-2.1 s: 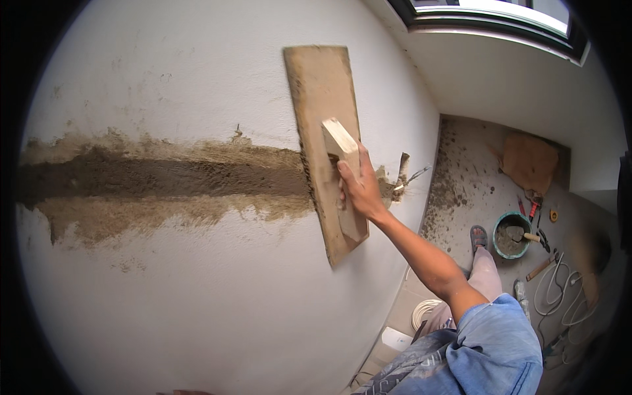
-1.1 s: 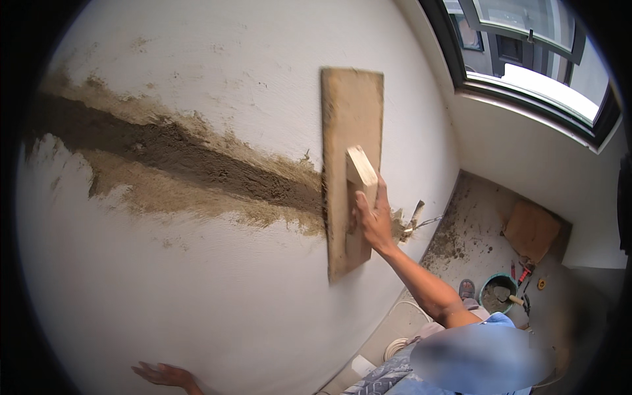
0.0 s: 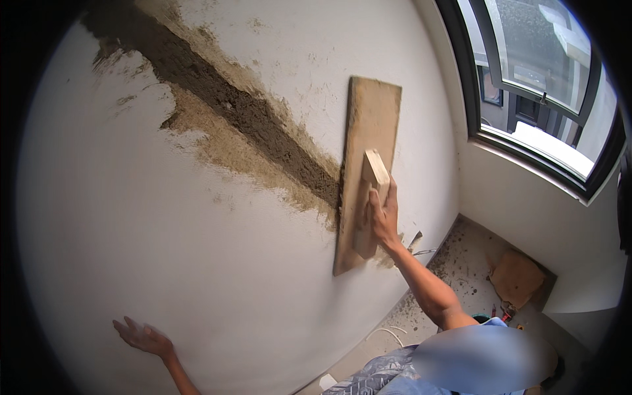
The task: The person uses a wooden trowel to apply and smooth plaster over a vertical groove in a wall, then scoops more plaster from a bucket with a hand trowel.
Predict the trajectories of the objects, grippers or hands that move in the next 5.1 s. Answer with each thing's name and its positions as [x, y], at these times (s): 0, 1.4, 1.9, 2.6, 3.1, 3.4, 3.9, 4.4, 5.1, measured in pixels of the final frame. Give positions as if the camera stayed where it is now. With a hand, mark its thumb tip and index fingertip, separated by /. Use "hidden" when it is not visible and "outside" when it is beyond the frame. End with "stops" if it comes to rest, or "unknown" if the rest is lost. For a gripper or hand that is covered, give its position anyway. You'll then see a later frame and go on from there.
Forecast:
wooden plastering float: [367, 176] [344, 180] [292, 142] [384, 276] [304, 114] [235, 67] [197, 12] outside [194, 25]
left hand: [143, 327]/[121, 316] [140, 328]/[119, 311] [141, 328]/[120, 309] [163, 327]/[141, 318] [175, 324]/[152, 311] [132, 298]/[110, 287] stops
right hand: [371, 191]/[382, 174] [362, 217]/[371, 193] [249, 83]/[272, 49] [392, 298]/[399, 286] [319, 107]/[327, 71] [224, 55]/[248, 15] outside unknown

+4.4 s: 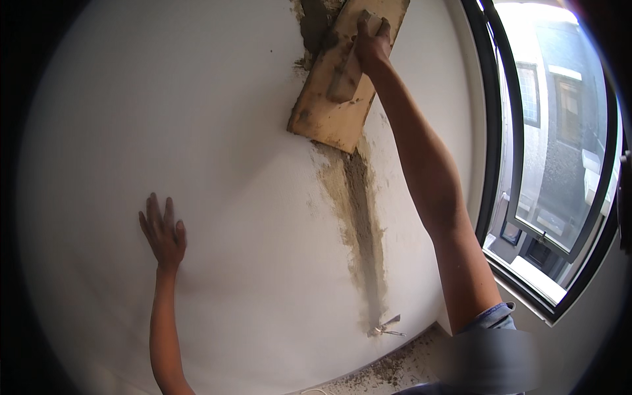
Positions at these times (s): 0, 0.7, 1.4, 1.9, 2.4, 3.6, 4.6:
wooden plastering float: [348, 69] [346, 92] [336, 91] [386, 79] [344, 136] [356, 101] [365, 151]
right hand: [359, 24]/[381, 24] [355, 53]/[377, 48] [349, 52]/[370, 50] [380, 43]/[389, 28] [351, 137]/[361, 114] [368, 78]/[377, 65] [371, 144]/[387, 126]

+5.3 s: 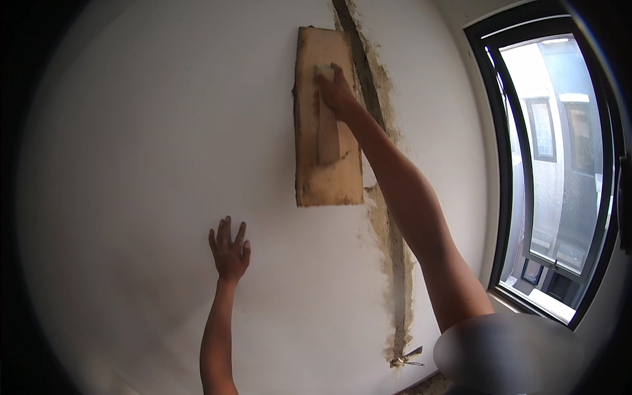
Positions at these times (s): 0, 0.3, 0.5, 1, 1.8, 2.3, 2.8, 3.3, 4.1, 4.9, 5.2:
wooden plastering float: [327, 118] [341, 142] [394, 148] [394, 177] [399, 209] [404, 321] [397, 223] [397, 180] [416, 377] outside outside
left hand: [247, 242]/[242, 224] [239, 247]/[235, 229] [248, 242]/[243, 223] [245, 243]/[239, 223] [246, 241]/[244, 223] [242, 245]/[235, 223] [245, 245]/[238, 224] [239, 248]/[231, 227] [346, 208]/[342, 181] outside outside
right hand: [316, 74]/[329, 66] [360, 102]/[370, 102] [402, 112]/[418, 109] [405, 138]/[418, 131] [390, 146]/[404, 130] [403, 335]/[412, 324] [402, 235]/[412, 225] [390, 125]/[402, 121] [413, 394]/[422, 384] outside outside

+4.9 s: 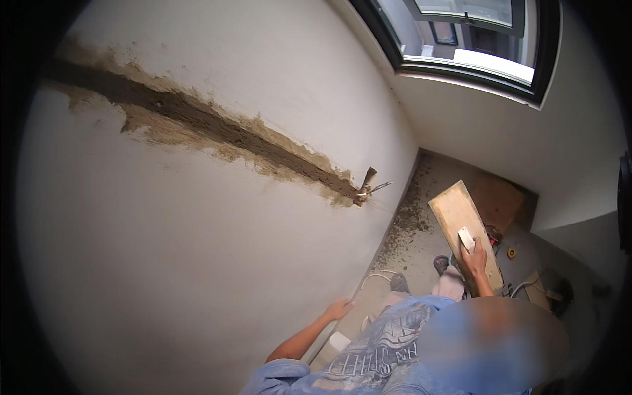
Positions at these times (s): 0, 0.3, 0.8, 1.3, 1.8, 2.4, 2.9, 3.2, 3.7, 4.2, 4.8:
wooden plastering float: [465, 237] [474, 238] [462, 309] [468, 324] [448, 347] [471, 340] [482, 328] [495, 313] [512, 293] [508, 299] [508, 299]
metal hand trowel with wooden handle: hidden hidden [480, 259] [480, 259] [480, 259] [480, 259] [480, 259] [480, 259] [480, 259] [466, 265] [465, 278]
left hand: [354, 304]/[351, 301] [348, 319]/[347, 320] [356, 279]/[356, 278] [378, 301]/[379, 298] [354, 284]/[355, 280] [372, 285]/[372, 277] [403, 301]/[399, 296] [405, 307]/[404, 294] [408, 307]/[405, 290] [404, 304]/[406, 288] [402, 295]/[403, 281]
right hand: [465, 246]/[473, 240] [469, 265]/[481, 256] [455, 312]/[464, 315] [461, 325]/[473, 326] [450, 341]/[456, 345] [477, 337]/[487, 337] [486, 322]/[493, 319] [498, 308]/[507, 311] [506, 293]/[514, 294] [465, 272]/[467, 270] [460, 281]/[464, 286]

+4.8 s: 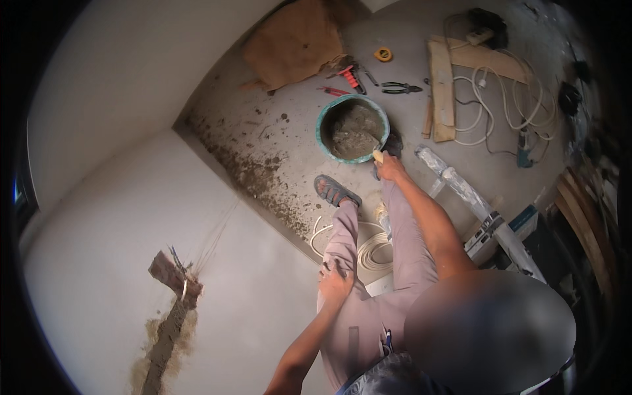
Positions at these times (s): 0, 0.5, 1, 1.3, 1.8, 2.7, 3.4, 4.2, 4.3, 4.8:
metal hand trowel with wooden handle: [373, 149] [391, 194] [488, 159] [497, 133] [320, 130] [369, 141] hidden hidden hidden hidden
left hand: [351, 273]/[332, 259] [328, 283]/[336, 273] [336, 205]/[326, 192] [525, 187]/[497, 188] [379, 196]/[364, 182] [387, 198]/[373, 195] [304, 231]/[298, 233] [208, 347]/[220, 331] [191, 369]/[204, 348] unknown
right hand: [375, 161]/[384, 155] [393, 248]/[404, 228] [500, 214]/[492, 203] [525, 217]/[526, 180] [495, 298]/[474, 277] [432, 306]/[431, 300] [474, 225]/[445, 205] [265, 332]/[265, 301] [258, 340]/[257, 306] [269, 287]/[265, 239]

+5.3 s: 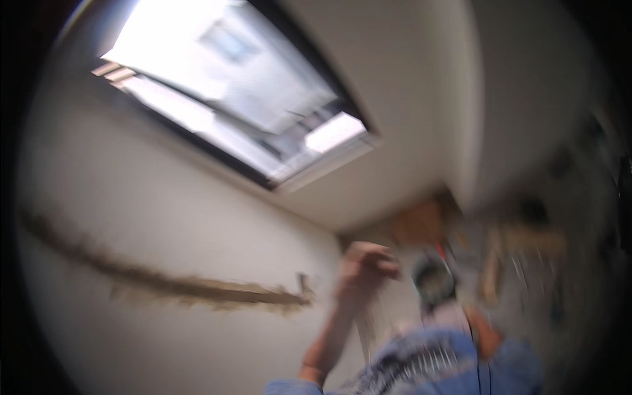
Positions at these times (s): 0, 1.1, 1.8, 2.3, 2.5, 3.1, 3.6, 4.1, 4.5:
teal plaster bucket: [433, 280] [433, 280] [433, 280] [433, 280] [433, 280] [452, 260] [475, 246] [471, 237] [464, 229]
left hand: [370, 274]/[393, 263] [425, 311]/[430, 317] [414, 298]/[411, 299] [442, 277]/[447, 267] [440, 280]/[442, 274] [451, 272]/[446, 268] [476, 249]/[468, 251] [472, 231]/[464, 235] [461, 233]/[457, 233]
right hand: [464, 303]/[470, 300] [428, 300]/[430, 298] [434, 343]/[441, 339] [433, 342]/[439, 339] [432, 340]/[439, 337] [434, 334]/[440, 332] [442, 326]/[448, 324] stops

